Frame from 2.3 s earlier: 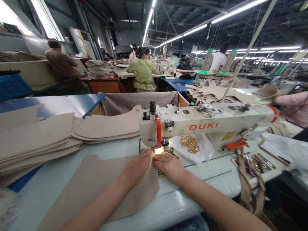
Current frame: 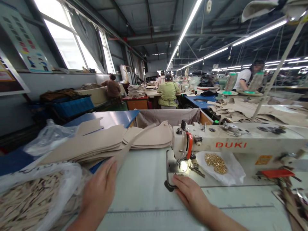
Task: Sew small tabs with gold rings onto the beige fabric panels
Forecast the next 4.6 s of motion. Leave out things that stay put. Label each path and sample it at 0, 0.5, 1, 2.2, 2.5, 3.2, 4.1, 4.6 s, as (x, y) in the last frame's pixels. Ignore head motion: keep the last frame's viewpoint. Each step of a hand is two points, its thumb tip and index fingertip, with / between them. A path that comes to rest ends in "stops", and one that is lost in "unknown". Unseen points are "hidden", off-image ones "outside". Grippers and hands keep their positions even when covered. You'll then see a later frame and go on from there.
beige fabric panel: (141, 157) (146, 134) (146, 136) stops
beige fabric panel: (87, 141) (87, 141) (87, 141) (141, 198) (133, 195) stops
small beige fabric tab: hidden hidden hidden hidden hidden (72, 189) (166, 167) (166, 168)
right hand: (177, 190)/(170, 181) (176, 188)/(171, 185) (177, 191)/(171, 187) (168, 203)/(160, 191) (165, 204)/(156, 193) (163, 198)/(154, 189) (200, 168)/(195, 168) unknown

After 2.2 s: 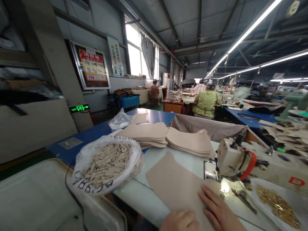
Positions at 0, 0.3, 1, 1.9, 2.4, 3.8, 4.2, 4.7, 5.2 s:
beige fabric panel: (180, 189) (176, 182) stops
small beige fabric tab: hidden hidden (141, 156) (208, 173) (207, 174) (208, 180) (210, 183) stops
small gold ring: hidden hidden hidden hidden hidden (223, 189) (218, 187) (216, 184) (216, 185)
left hand: (192, 221)/(191, 218) (129, 159)/(131, 155) (141, 160)/(143, 159) (211, 178)/(209, 180) (209, 176)/(207, 177) (209, 181)/(208, 184) (210, 183)/(210, 186) stops
right hand: (205, 210)/(197, 194) (203, 208)/(194, 192) (202, 201)/(192, 188) (252, 193)/(244, 190) unknown

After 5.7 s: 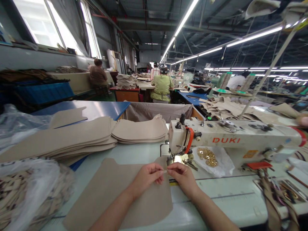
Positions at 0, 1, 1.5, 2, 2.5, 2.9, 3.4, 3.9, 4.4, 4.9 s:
beige fabric panel: (123, 194) (123, 194) (123, 194) (123, 194) (123, 194) (124, 193) (120, 203) (121, 204) (123, 203) (124, 200)
left hand: (166, 172)/(163, 173) (161, 179)/(160, 178) (163, 174)/(161, 175) (164, 172)/(160, 171) (163, 172)/(160, 172) (160, 163)/(161, 161) (159, 174)/(161, 170) (166, 171)/(167, 177) stops
right hand: (167, 172)/(167, 170) (160, 183)/(164, 175) (166, 174)/(168, 177) (166, 174)/(167, 175) (167, 173)/(166, 176) (168, 173)/(169, 174) (167, 174)/(167, 174) (169, 173)/(169, 175) (175, 179)/(172, 182) (169, 189)/(170, 187)

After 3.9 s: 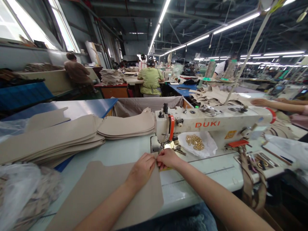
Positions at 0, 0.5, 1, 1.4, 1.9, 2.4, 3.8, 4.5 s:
beige fabric panel: (108, 194) (109, 194) (109, 192) (109, 192) (110, 192) (111, 190) (110, 193) (125, 176)
left hand: (154, 161)/(156, 165) (154, 161)/(156, 165) (155, 160)/(156, 165) (156, 160)/(157, 165) (157, 159)/(157, 164) (157, 159)/(157, 163) (156, 160)/(158, 161) (163, 151)/(166, 152)
right hand: (159, 162)/(158, 164) (164, 167)/(161, 169) (158, 175)/(159, 174) (156, 175)/(157, 176) (157, 174)/(157, 176) (157, 174)/(157, 176) (158, 168)/(157, 167) (165, 159)/(164, 157)

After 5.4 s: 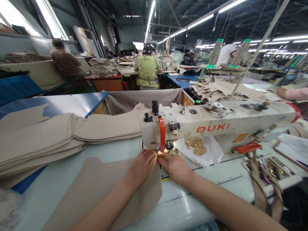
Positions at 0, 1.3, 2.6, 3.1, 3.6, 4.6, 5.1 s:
beige fabric panel: (107, 191) (104, 195) (90, 218) (99, 160) (105, 119) (107, 129) (107, 129)
beige fabric panel: (29, 137) (29, 137) (29, 137) (29, 137) (29, 137) outside (64, 168)
left hand: (156, 155)/(159, 157) (153, 164)/(160, 159) (147, 178)/(153, 168) unknown
right hand: (159, 163)/(158, 163) (158, 169)/(157, 169) (152, 187)/(151, 186) (151, 193)/(144, 187) (154, 183)/(146, 180) (154, 189)/(148, 186) (152, 192)/(145, 186)

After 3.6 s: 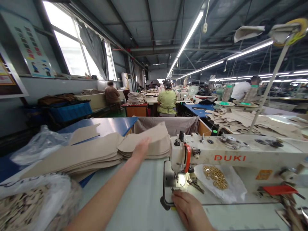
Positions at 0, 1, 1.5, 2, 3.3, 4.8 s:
beige fabric panel: (146, 139) (144, 146) stops
beige fabric panel: (78, 152) (76, 155) (111, 174) (137, 214) (123, 217) (123, 217)
small beige fabric tab: hidden hidden hidden hidden (160, 225) (160, 184)
left hand: (156, 141)/(155, 135) (96, 158)/(93, 161) (100, 205)/(114, 190) unknown
right hand: (177, 204)/(170, 199) (176, 212)/(170, 207) (174, 214)/(168, 206) (169, 217)/(164, 198) (159, 222)/(158, 223) (207, 173)/(204, 173)

